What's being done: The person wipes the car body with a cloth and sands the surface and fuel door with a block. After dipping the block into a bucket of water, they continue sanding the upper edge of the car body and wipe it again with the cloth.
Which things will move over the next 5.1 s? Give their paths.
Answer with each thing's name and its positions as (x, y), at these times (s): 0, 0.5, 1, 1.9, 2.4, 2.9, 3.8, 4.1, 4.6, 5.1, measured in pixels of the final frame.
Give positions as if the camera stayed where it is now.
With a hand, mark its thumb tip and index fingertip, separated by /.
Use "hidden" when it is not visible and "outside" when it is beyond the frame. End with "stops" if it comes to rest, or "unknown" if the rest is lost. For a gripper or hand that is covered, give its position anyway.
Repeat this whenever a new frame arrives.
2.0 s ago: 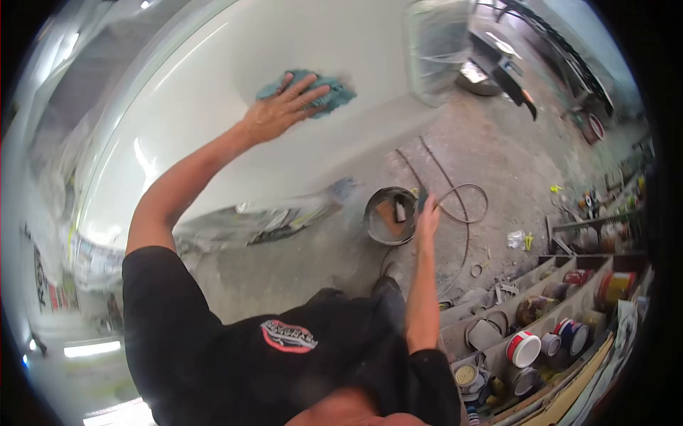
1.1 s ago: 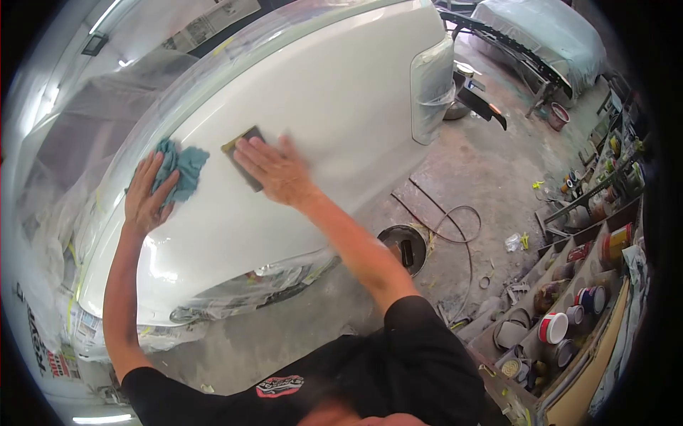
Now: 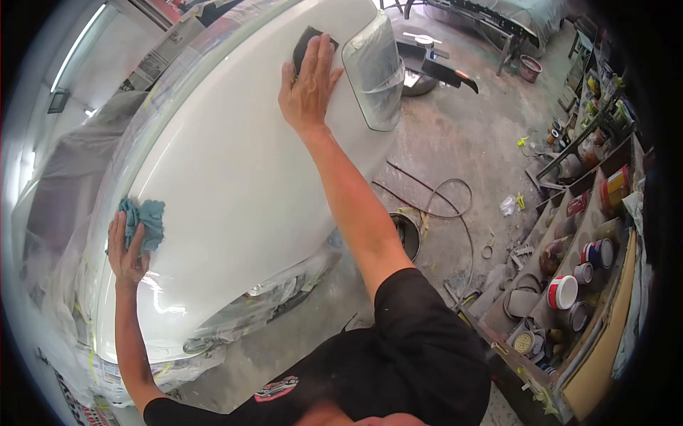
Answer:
teal cloth: (141, 224) (140, 225) (140, 225) (138, 228) (135, 229) (138, 225) (151, 227) (146, 251) (195, 277) (196, 281)
dark sanding block: (313, 51) (339, 89) (353, 119) (370, 141) (360, 168) (331, 201) (255, 281) (344, 278) (410, 279) (289, 304)
left hand: (144, 245)/(140, 223) (143, 245)/(138, 222) (142, 244)/(138, 221) (145, 249)/(135, 222) (142, 252)/(131, 223) (147, 249)/(135, 222) (150, 244)/(141, 229) (171, 256)/(149, 253) (215, 283)/(198, 278) (215, 293)/(201, 284)
right hand: (285, 73)/(319, 45) (318, 107)/(342, 83) (332, 121)/(352, 108) (368, 140)/(377, 138) (349, 167)/(366, 162) (321, 201)/(339, 195) (251, 284)/(253, 277) (331, 278)/(339, 267) (399, 273)/(405, 268) (289, 308)/(292, 298)

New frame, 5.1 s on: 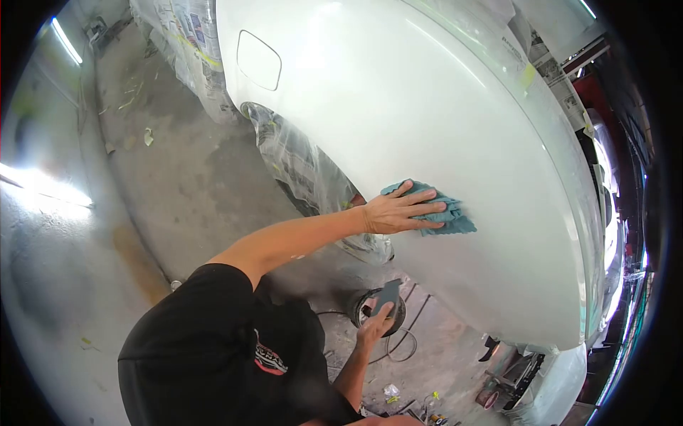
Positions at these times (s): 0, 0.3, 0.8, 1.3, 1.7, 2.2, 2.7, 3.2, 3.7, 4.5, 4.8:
teal cloth: (432, 209) (430, 205) (291, 82) (195, 250) (249, 165) (210, 147) (208, 336) (200, 307) (198, 309) (152, 147) (197, 5)
dark sanding block: (386, 297) (433, 283) (401, 148) (381, 114) (347, 91) (339, 111) (336, 124) (336, 120) (328, 80) (375, 127) (375, 124)
left hand: (410, 224)/(438, 228) (413, 222)/(441, 224) (287, 107)/(284, 82) (198, 243)/(201, 247) (260, 170)/(254, 160) (215, 149)/(204, 144) (214, 337)/(206, 335) (209, 306)/(204, 307) (205, 308)/(199, 307) (153, 147)/(157, 141) (200, 17)/(204, 5)
right hand: (389, 304)/(390, 295) (427, 287)/(447, 271) (381, 163)/(395, 133) (361, 135)/(373, 99) (336, 119)/(336, 80) (332, 134)/(325, 100) (325, 143)/(322, 111) (323, 138)/(323, 104) (315, 106)/(320, 69) (358, 132)/(377, 113) (355, 127)/(382, 115)

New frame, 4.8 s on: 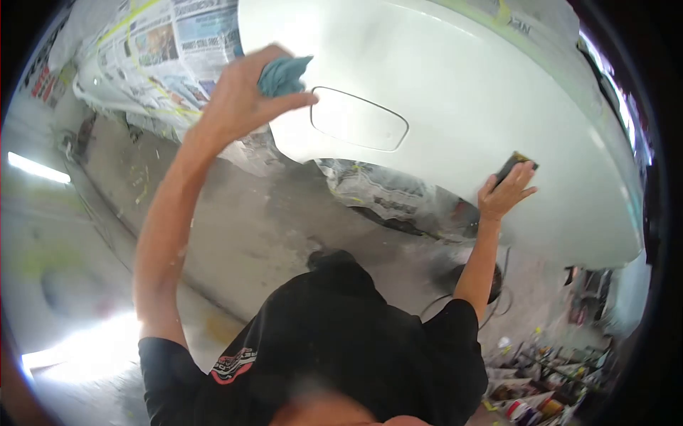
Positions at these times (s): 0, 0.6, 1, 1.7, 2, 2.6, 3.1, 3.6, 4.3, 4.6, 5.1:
teal cloth: (284, 76) (311, 8) (323, 6) stops
dark sanding block: (514, 170) (413, 131) (345, 111) (343, 118) (322, 120) (374, 109) (322, 97) (347, 143) (327, 105) (330, 104) (360, 113)
left hand: (310, 97)/(292, 73) (299, 11)/(325, 7) (313, 16)/(335, 10) (318, 11)/(343, 10) (319, 8)/(343, 7) (317, 12)/(338, 11) (316, 9)/(337, 9) (310, 14)/(329, 7) (310, 13)/(330, 8) (316, 9)/(337, 6) (309, 14)/(331, 9)
right hand: (495, 173)/(519, 163) (392, 116)/(428, 135) (329, 99)/(360, 113) (320, 100)/(355, 118) (305, 104)/(340, 116) (344, 87)/(378, 108) (304, 87)/(334, 98) (351, 165)/(370, 147) (315, 88)/(343, 95) (312, 86)/(339, 93) (343, 96)/(369, 101)

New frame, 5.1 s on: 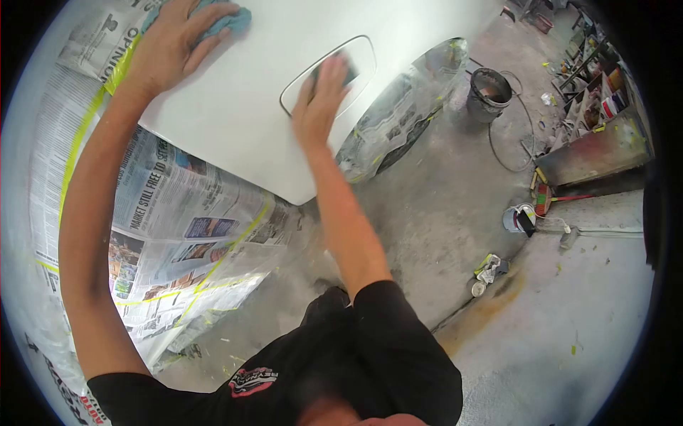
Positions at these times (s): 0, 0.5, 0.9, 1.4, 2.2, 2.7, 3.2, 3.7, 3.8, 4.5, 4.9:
teal cloth: (217, 18) (209, 32) (202, 36) (204, 36) (218, 16) (214, 16) stops
dark sanding block: (333, 72) (297, 118) (300, 124) (295, 115) (292, 110) (335, 70) (323, 86) (349, 59) (333, 72) (349, 63) (323, 68)
right hand: (304, 82)/(327, 57) (268, 144)/(283, 109) (276, 152)/(286, 115) (269, 146)/(278, 111) (252, 127)/(284, 94) (298, 77)/(335, 50) (285, 97)/(319, 68) (311, 67)/(348, 45) (302, 74)/(337, 53) (326, 82)/(352, 52) (296, 86)/(333, 56)

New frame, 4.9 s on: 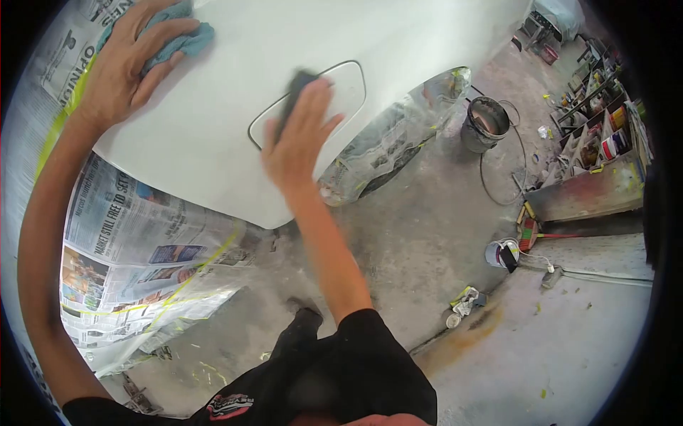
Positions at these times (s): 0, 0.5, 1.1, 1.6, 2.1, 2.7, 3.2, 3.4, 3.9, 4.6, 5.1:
dark sanding block: (300, 98) (335, 77) (348, 91) (342, 81) (309, 98) (348, 99) (342, 88) (333, 79) (306, 111) (345, 80) (337, 77)
right hand: (268, 116)/(313, 84) (304, 92)/(348, 67) (320, 105)/(359, 81) (311, 98)/(350, 69) (271, 109)/(325, 84) (322, 109)/(360, 83) (315, 104)/(355, 75) (303, 94)/(348, 69) (279, 113)/(329, 90) (315, 92)/(353, 70) (301, 91)/(350, 71)

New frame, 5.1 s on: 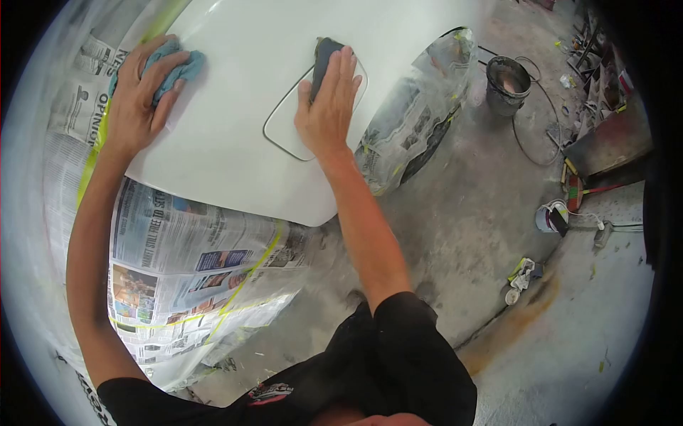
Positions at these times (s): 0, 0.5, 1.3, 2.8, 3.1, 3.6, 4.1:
dark sanding block: (329, 65) (323, 66) (332, 64) (320, 83) (328, 78) (333, 76) (333, 73)
right hand: (300, 86)/(339, 56) (299, 83)/(337, 52) (315, 84)/(340, 53) (296, 87)/(321, 60) (298, 85)/(323, 57) (305, 82)/(330, 55) (306, 82)/(328, 54)

